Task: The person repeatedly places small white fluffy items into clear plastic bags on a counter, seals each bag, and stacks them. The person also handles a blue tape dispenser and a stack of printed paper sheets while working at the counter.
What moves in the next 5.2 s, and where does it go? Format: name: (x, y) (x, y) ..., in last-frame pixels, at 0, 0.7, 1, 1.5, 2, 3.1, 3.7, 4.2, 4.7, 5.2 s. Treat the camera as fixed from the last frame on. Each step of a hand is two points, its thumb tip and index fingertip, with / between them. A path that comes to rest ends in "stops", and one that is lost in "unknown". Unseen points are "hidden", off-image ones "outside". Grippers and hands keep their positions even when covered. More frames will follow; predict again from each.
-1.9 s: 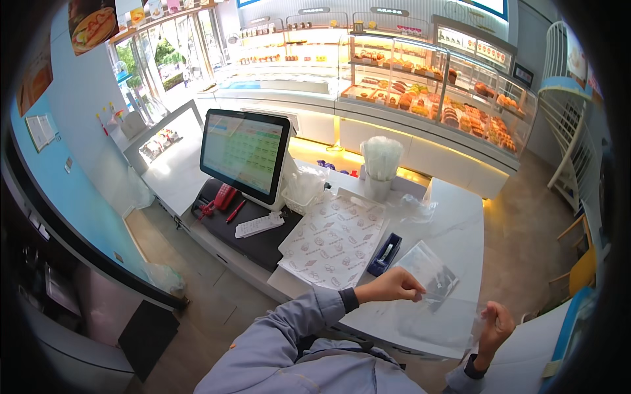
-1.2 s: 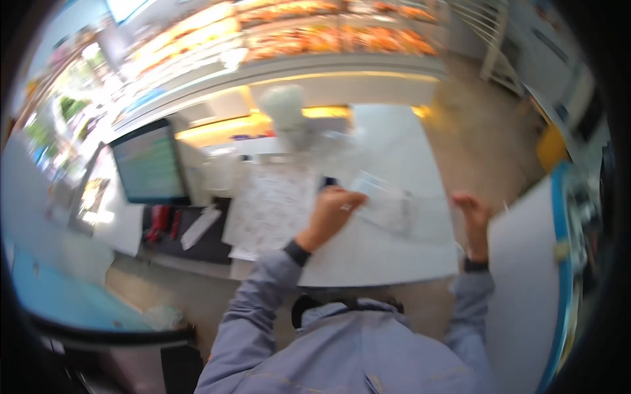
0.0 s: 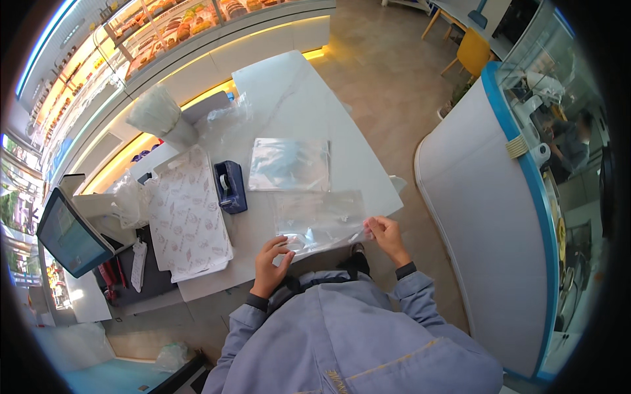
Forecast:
clear plastic bag: (320, 223) (315, 229) (312, 224) (308, 210) (309, 212) (309, 213) (303, 216) stops
left hand: (291, 253)/(288, 249) (284, 258)/(278, 240) (282, 256)/(273, 236) (276, 239)/(269, 217) (327, 250)/(330, 231) unknown
right hand: (366, 223)/(365, 224) (359, 234)/(364, 220) (358, 228)/(360, 215) (353, 209)/(355, 200) (349, 209)/(352, 202) (358, 219)/(361, 202) (337, 221)/(339, 215) stops

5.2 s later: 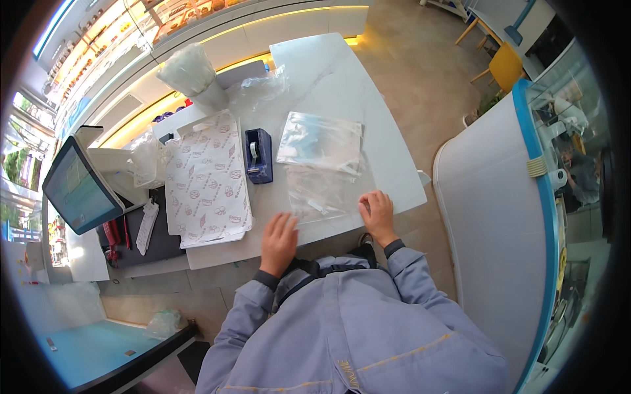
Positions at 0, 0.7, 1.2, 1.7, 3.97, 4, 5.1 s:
left hand: (298, 232)/(296, 220) (326, 228)/(326, 215) (329, 241)/(327, 232) (326, 239)/(327, 234) (320, 219)/(313, 220) (320, 219)/(313, 220) (313, 236)/(321, 218)
right hand: (360, 205)/(363, 201) (360, 205)/(362, 203) (344, 235)/(345, 228) (347, 230)/(345, 226) (369, 208)/(367, 198) (369, 209)/(366, 199) (364, 211)/(358, 205)

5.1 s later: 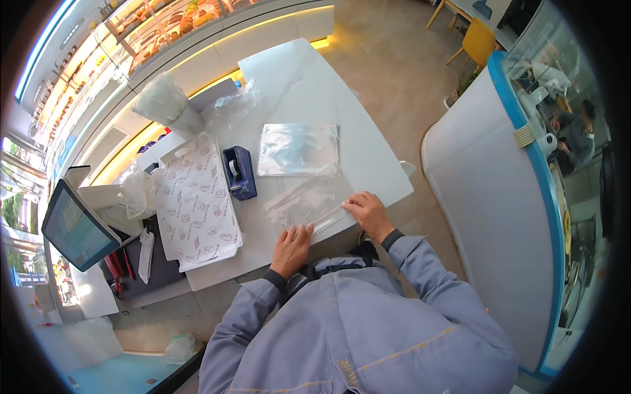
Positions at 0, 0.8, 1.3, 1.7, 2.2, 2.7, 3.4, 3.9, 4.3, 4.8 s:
left hand: (305, 243)/(310, 224) (330, 238)/(336, 220) (326, 249)/(326, 227) (313, 262)/(311, 237) (298, 270)/(294, 248) (290, 269)/(287, 251) (297, 247)/(294, 236) (288, 232)/(286, 229) (292, 230)/(298, 218) (308, 225)/(310, 217)
right hand: (352, 211)/(345, 206) (353, 210)/(346, 205) (353, 211)/(346, 206) (353, 211)/(346, 206) (353, 211)/(346, 205) (354, 211)/(346, 206) (353, 214)/(346, 202) (350, 201)/(350, 197) (346, 196)/(348, 190) (314, 218)/(313, 213)

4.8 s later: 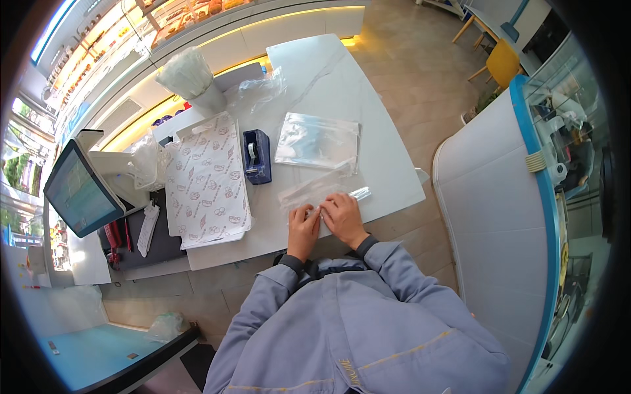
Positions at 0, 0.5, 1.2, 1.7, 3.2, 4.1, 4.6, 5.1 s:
left hand: (317, 218)/(320, 210) (316, 219)/(319, 210) (316, 224)/(319, 210) (309, 208)/(311, 203) (303, 208)/(302, 202) (288, 216)/(287, 210) (288, 220)/(287, 214) (284, 221)/(284, 215)
right hand: (324, 212)/(324, 206) (351, 204)/(349, 199) (361, 204)/(359, 194) (355, 192)/(359, 188) (338, 198)/(336, 190) (354, 195)/(351, 189) stops

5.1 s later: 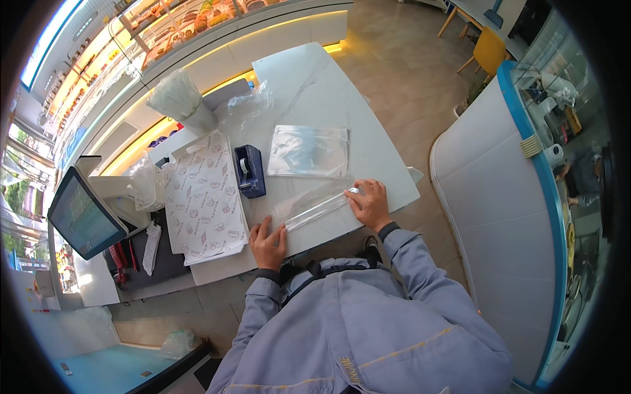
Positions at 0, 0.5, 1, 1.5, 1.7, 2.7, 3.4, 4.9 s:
clear plastic bag: (314, 208) (314, 206) (312, 199) (316, 197) (316, 197) (315, 198) (318, 201) (338, 202)
left hand: (283, 231)/(282, 226) (289, 228)/(284, 226) (282, 213)/(279, 210) (309, 206)/(310, 200) (309, 206)/(311, 199) (287, 215)/(287, 212) (288, 221)/(287, 217) (333, 211)/(343, 218)
right hand: (350, 200)/(347, 193) (350, 201)/(348, 194) (342, 187)/(346, 178) (336, 190)/(335, 187) (316, 202)/(315, 198) (349, 187)/(349, 183) (349, 195)/(352, 186) (333, 180)/(326, 176)

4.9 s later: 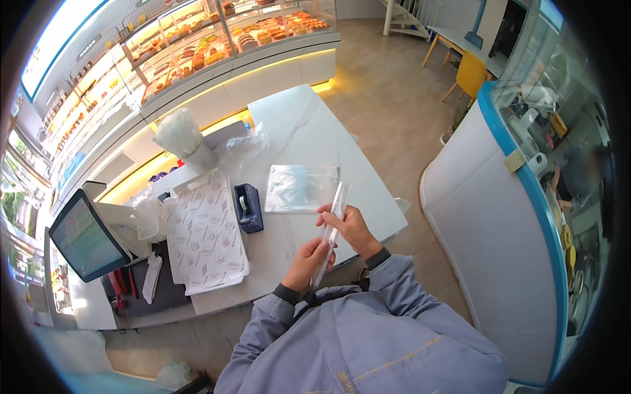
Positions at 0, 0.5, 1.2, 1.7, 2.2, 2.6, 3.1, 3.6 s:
clear plastic bag: (330, 233) (341, 240) (329, 238) (301, 202) (240, 157) (235, 134) (231, 136) (211, 149)
left hand: (327, 242)/(336, 248) (336, 251)/(347, 255) (330, 251)/(339, 250) (296, 234)/(298, 227) (230, 191)/(230, 186) (200, 168)/(171, 162) (203, 153)/(186, 140) (198, 151)/(188, 143)
right hand: (325, 213)/(319, 211) (338, 193)/(331, 185) (327, 218)/(328, 221) (294, 228)/(293, 225) (230, 188)/(228, 181) (211, 154)/(212, 152) (209, 150)/(207, 147) (207, 153)/(205, 154)

